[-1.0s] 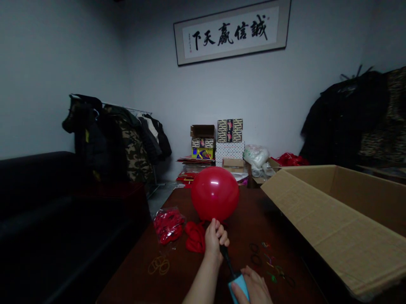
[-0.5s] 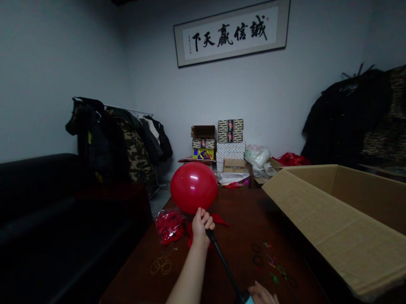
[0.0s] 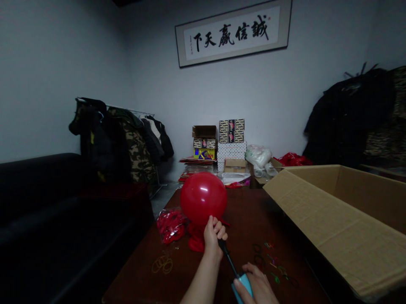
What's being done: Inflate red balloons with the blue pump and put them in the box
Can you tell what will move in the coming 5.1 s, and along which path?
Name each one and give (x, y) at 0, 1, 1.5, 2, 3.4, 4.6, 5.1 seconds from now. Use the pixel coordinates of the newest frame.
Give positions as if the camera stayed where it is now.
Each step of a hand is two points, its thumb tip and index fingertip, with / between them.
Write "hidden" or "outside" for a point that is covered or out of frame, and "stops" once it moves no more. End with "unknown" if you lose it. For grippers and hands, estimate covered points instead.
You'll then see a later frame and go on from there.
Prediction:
inflated red balloon: (204, 198) (197, 192) (181, 190) (198, 193) (177, 189) (200, 192) (184, 191)
blue hand pump: (240, 282) (242, 294) (244, 299) (234, 271) (246, 288) (240, 284) (245, 297)
left hand: (213, 213)/(214, 225) (203, 208)/(204, 219) (199, 208)/(199, 219) (210, 213)/(212, 225) (196, 205)/(196, 214) (211, 214)/(213, 226) (199, 210)/(198, 221)

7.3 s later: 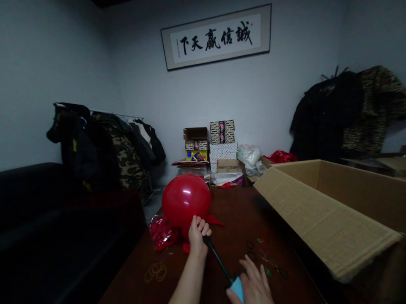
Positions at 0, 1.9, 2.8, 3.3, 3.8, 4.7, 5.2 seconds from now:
inflated red balloon: (187, 200) (187, 196) (193, 191) (172, 198) (179, 198) (180, 190) (165, 195)
blue hand pump: (235, 285) (232, 283) (231, 276) (239, 296) (233, 282) (233, 285) (241, 295)
left hand: (197, 214)/(198, 225) (201, 216)/(201, 227) (205, 215)/(208, 228) (195, 216)/(197, 225) (199, 217)/(203, 227) (194, 211)/(196, 222) (190, 210)/(191, 221)

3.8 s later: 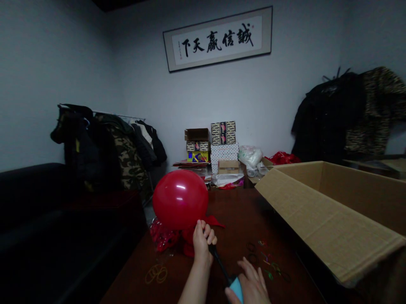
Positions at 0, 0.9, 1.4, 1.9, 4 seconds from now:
inflated red balloon: (180, 199) (182, 191) (167, 197) (185, 185) (193, 183)
blue hand pump: (234, 285) (234, 288) (242, 299) (236, 286) (231, 273)
left hand: (201, 218)/(204, 229) (195, 213)/(197, 223) (191, 212)/(193, 222) (200, 211)/(203, 222) (205, 210)/(207, 222)

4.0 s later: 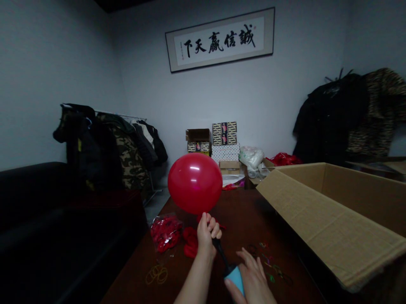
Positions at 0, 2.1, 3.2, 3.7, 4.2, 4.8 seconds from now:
inflated red balloon: (195, 183) (198, 187) (176, 192) (178, 189) (186, 195) (206, 187)
blue hand pump: (233, 275) (232, 266) (240, 296) (237, 295) (232, 274) (230, 270)
left hand: (207, 211)/(209, 223) (209, 215)/(212, 227) (192, 210)/(192, 221) (193, 211)/(194, 221) (208, 218)/(210, 229) (208, 212)/(210, 223)
right hand: (226, 280)/(233, 271) (227, 268)/(230, 258) unknown

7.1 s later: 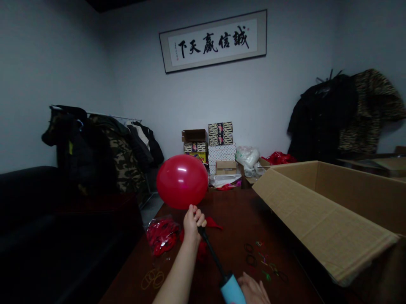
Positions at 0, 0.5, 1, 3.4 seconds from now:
inflated red balloon: (182, 182) (175, 191) (190, 186) (188, 188)
blue hand pump: (230, 285) (236, 296) (228, 278) (227, 277)
left hand: (193, 203)/(195, 212) (193, 206)/(194, 216) (202, 212)/(203, 223) (202, 211)/(203, 222)

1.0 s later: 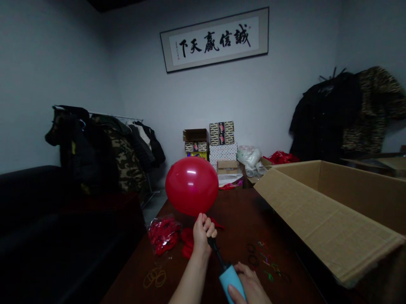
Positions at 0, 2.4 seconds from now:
right hand: (227, 285)/(229, 278) (227, 275)/(227, 273)

